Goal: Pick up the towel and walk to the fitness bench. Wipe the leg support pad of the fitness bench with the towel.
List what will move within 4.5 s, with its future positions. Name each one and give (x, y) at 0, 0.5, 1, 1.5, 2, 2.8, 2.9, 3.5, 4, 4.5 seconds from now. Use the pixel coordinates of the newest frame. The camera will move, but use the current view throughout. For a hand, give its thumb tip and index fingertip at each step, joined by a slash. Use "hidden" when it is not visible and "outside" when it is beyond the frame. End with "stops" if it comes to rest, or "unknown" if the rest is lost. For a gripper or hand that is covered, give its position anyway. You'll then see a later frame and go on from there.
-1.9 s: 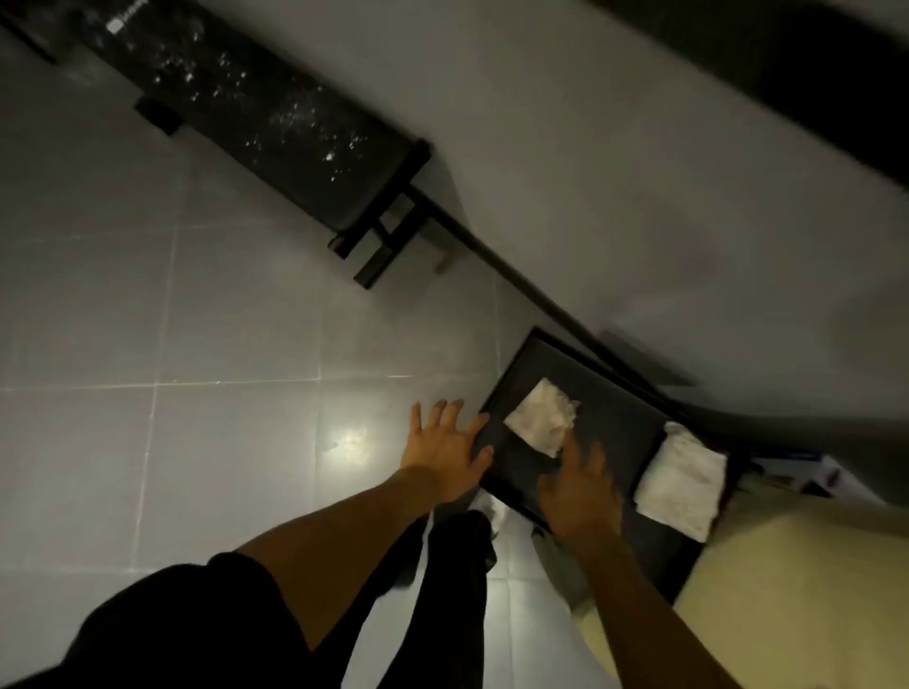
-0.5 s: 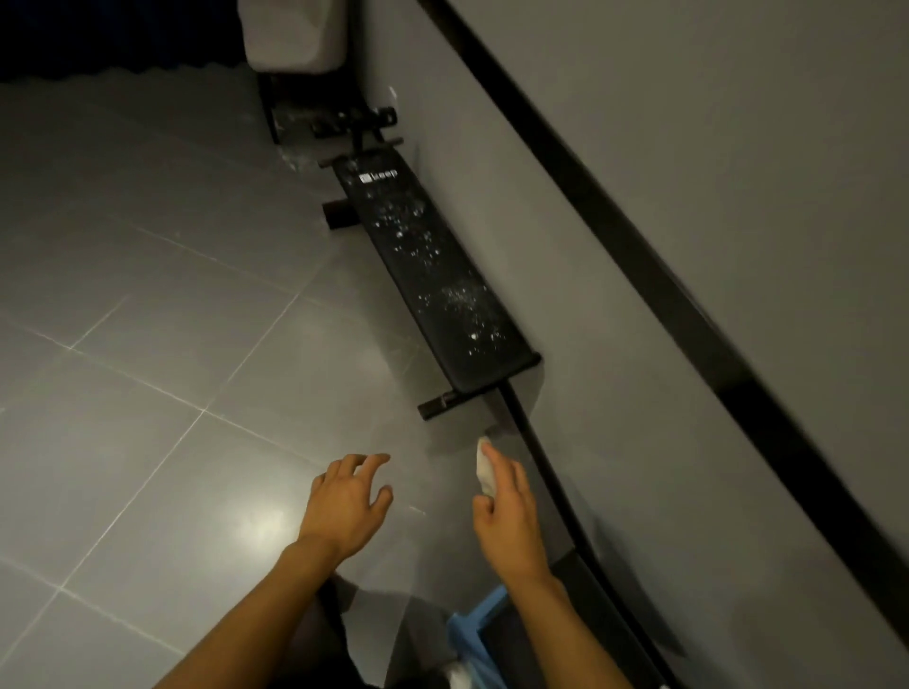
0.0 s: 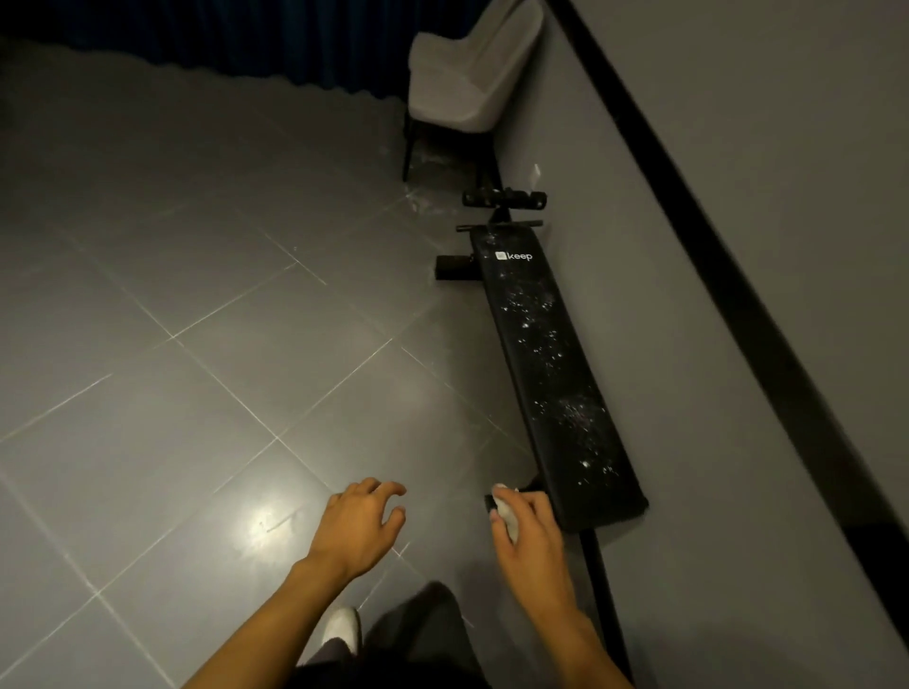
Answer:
small white towel: (506, 517) (463, 287) (468, 184) (480, 155) (497, 185) (489, 201) (498, 197) (483, 198) (482, 202) (491, 198)
left hand: (402, 502)/(402, 485) (404, 290)/(403, 289) (424, 176)/(425, 178) (456, 160)/(460, 162) (477, 184)/(488, 180) (480, 202)/(498, 190) (480, 202)/(498, 190) (474, 196)/(495, 188) stops
right hand: (492, 519)/(491, 492) (458, 284)/(458, 275) (463, 183)/(465, 179) (474, 153)/(480, 151) (493, 181)/(505, 183) (486, 195)/(488, 193) (495, 192)/(494, 189) (481, 189)/(482, 187) (479, 194)/(481, 193) (487, 191)/(488, 189)

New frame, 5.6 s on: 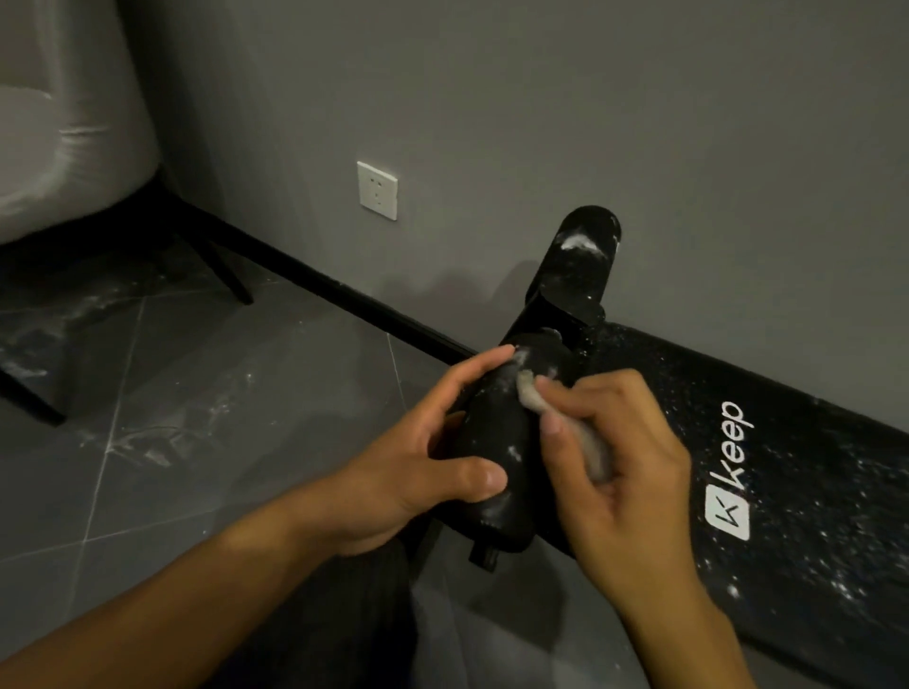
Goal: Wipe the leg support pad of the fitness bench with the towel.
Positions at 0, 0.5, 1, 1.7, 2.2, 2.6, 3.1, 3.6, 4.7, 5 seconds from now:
small white towel: (571, 426) (590, 369) (581, 449) (582, 461) (548, 582) (529, 590) (579, 475) (586, 381) (575, 497) (587, 369)
black foam leg roller pad: (508, 438) (511, 435) (518, 450) (526, 437) (521, 424) (523, 426) (517, 436) (509, 443) stops
left hand: (507, 482)/(517, 356) (515, 486)/(521, 354) (516, 496)/(529, 364) (503, 491)/(548, 364) (493, 452)/(540, 358) (498, 453)/(543, 365) (498, 453)/(542, 356) (492, 458)/(531, 349) (505, 439)/(551, 339) (494, 442)/(543, 320)
right hand: (549, 410)/(537, 391) (570, 357)/(562, 351) (554, 437)/(546, 433) (549, 446)/(545, 436) (513, 536)/(506, 527) (502, 547)/(498, 540) (549, 449)/(545, 446) (563, 365)/(555, 356) (543, 468)/(534, 448) (559, 357)/(548, 341)

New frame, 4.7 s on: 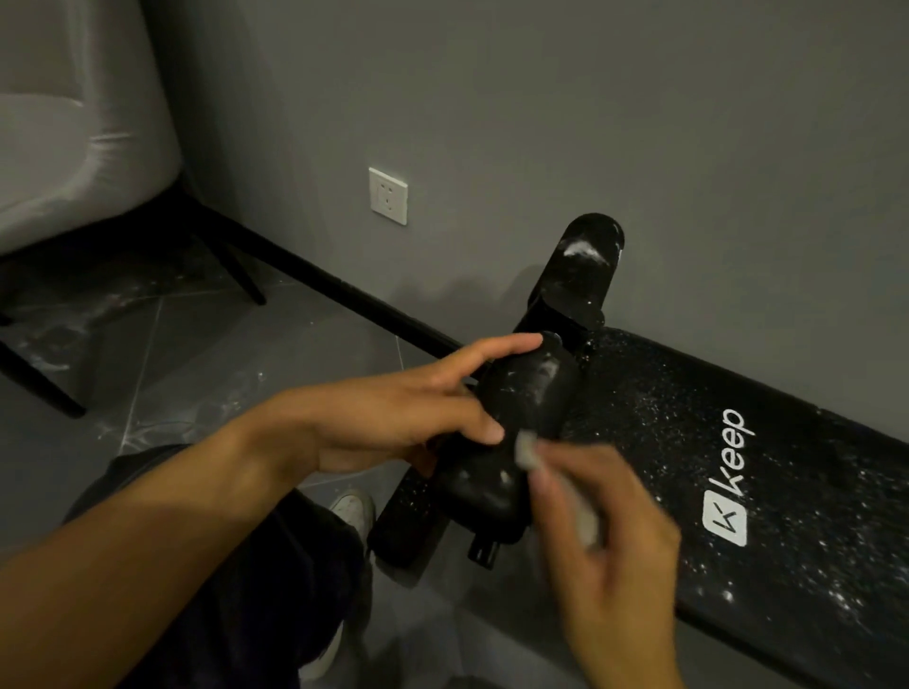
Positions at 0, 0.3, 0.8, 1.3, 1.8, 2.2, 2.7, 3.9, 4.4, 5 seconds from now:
small white towel: (568, 494) (583, 372) (577, 432) (570, 472) (570, 454) (561, 442) (568, 519) (565, 463) (549, 480) (563, 453)
left hand: (503, 437)/(549, 342) (493, 439)/(543, 324) (501, 445)/(554, 326) (506, 452)/(556, 332) (513, 463)/(557, 340) (511, 458)/(552, 340) (502, 453)/(545, 343) (504, 455)/(547, 342) (505, 458)/(542, 342) (492, 449)/(534, 343)
right hand: (538, 466)/(531, 446) (557, 359)/(547, 344) (551, 413)/(542, 395) (543, 445)/(529, 428) (541, 434)/(532, 421) (533, 416)/(522, 401) (545, 480)/(528, 473) (549, 449)/(534, 426) (535, 433)/(519, 393) (550, 423)/(535, 399)

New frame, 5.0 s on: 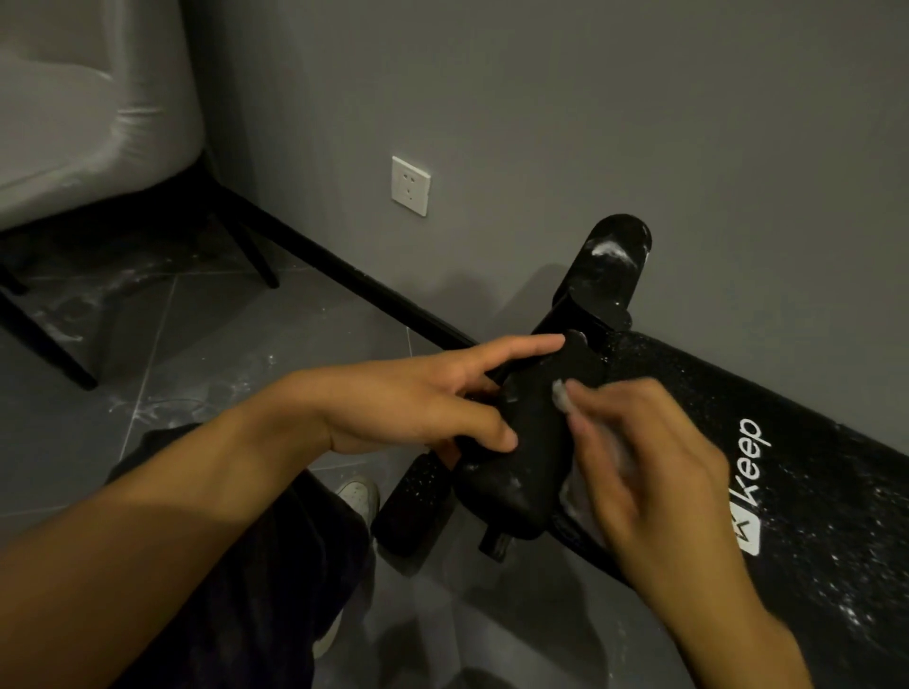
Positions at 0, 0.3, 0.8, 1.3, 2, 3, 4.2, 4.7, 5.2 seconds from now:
small white towel: (589, 452) (591, 412) (586, 428) (523, 501) (594, 397) (592, 388) (592, 406) (594, 399) (598, 428)
left hand: (517, 443)/(563, 341) (505, 448)/(566, 343) (511, 450)/(583, 338) (510, 459)/(575, 345) (516, 437)/(563, 336) (534, 460)/(562, 332) (561, 482)/(578, 336) (545, 467)/(571, 338) (518, 526)/(570, 323)
right hand: (578, 421)/(563, 397) (581, 354)/(570, 337) (562, 404)/(545, 387) (525, 518)/(502, 493) (579, 348)/(573, 333) (576, 336)/(567, 330) (575, 358)/(568, 348) (578, 346)/(569, 335) (580, 391)/(574, 384)

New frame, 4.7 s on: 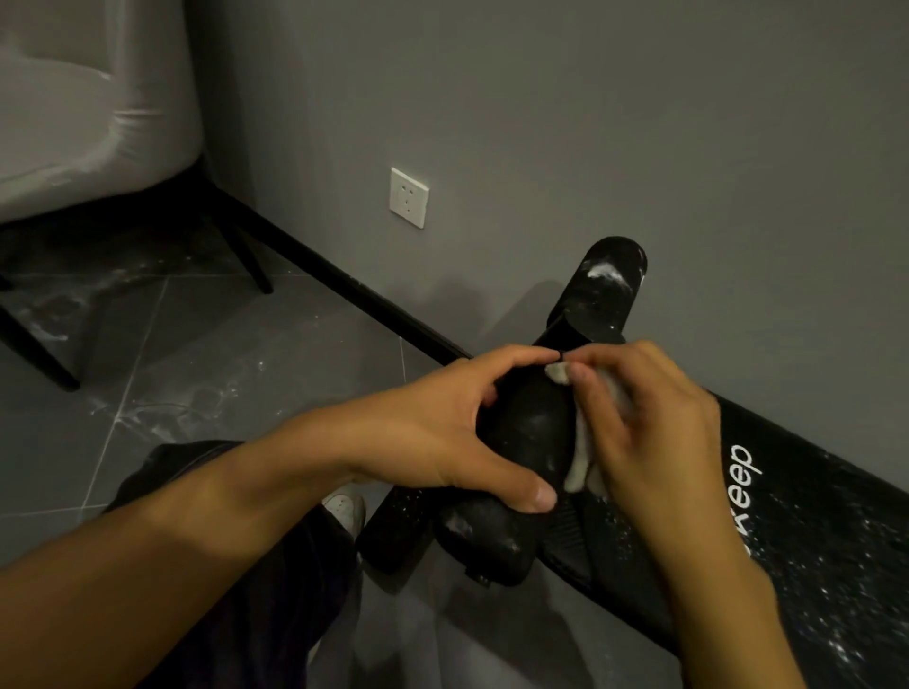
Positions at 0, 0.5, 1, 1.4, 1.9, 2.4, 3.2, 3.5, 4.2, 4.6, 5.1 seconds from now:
small white towel: (587, 426) (590, 456) (584, 512) (566, 537) (569, 514) (568, 477) (556, 550) (580, 491) (580, 538) (573, 530) (579, 443)
black foam leg roller pad: (514, 466) (519, 464) (537, 433) (536, 436) (540, 435) (539, 434) (539, 434) (538, 434) (532, 436) stops
left hand: (536, 495)/(565, 361) (506, 557)/(564, 347) (493, 515)/(559, 340) (501, 507)/(553, 342) (501, 511)/(549, 352) (501, 511)/(547, 349) (502, 510)/(545, 352) (501, 514)/(550, 356) (506, 473)/(551, 353) (534, 491)/(562, 359) (519, 516)/(557, 340)
right hand: (572, 371)/(563, 360) (573, 417)/(567, 409) (564, 462)/(557, 449) (556, 461)/(544, 448) (550, 437)/(537, 432) (555, 410)/(538, 407) (533, 511)/(515, 492) (558, 461)/(545, 440) (543, 451)/(532, 440) (557, 461)/(543, 452) (558, 398)/(542, 394)

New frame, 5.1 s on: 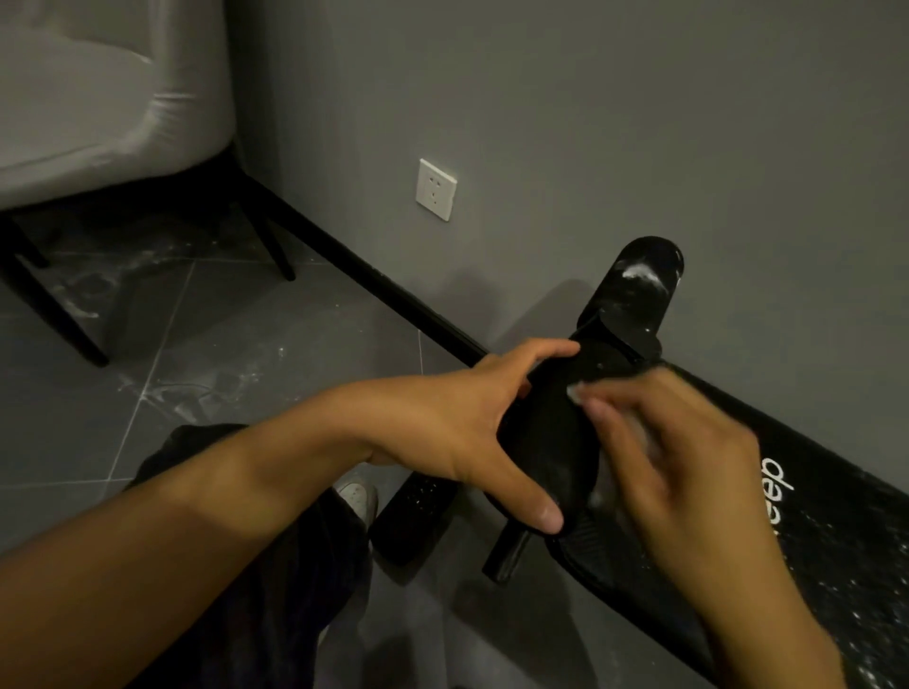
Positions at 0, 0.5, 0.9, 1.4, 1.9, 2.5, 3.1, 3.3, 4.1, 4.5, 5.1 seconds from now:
small white towel: (614, 448) (605, 492) (600, 488) (605, 449) (569, 551) (617, 445) (595, 537) (598, 481) (558, 544) (576, 535) (562, 509)
left hand: (547, 519)/(592, 341) (543, 519)/(583, 337) (539, 519)/(582, 337) (518, 526)/(571, 343) (517, 519)/(585, 352) (518, 522)/(594, 362) (527, 520)/(585, 350) (523, 512)/(588, 350) (547, 531)/(600, 367) (525, 517)/(598, 380) (524, 519)/(581, 356)
right hand: (593, 401)/(576, 396) (590, 403)/(575, 402) (588, 439)/(568, 433) (581, 419)/(559, 415) (571, 531)/(549, 508) (630, 381)/(613, 358) (576, 445)/(558, 436) (577, 439)/(562, 414) (563, 543)/(531, 521) (582, 522)/(550, 503) (569, 492)/(544, 459)

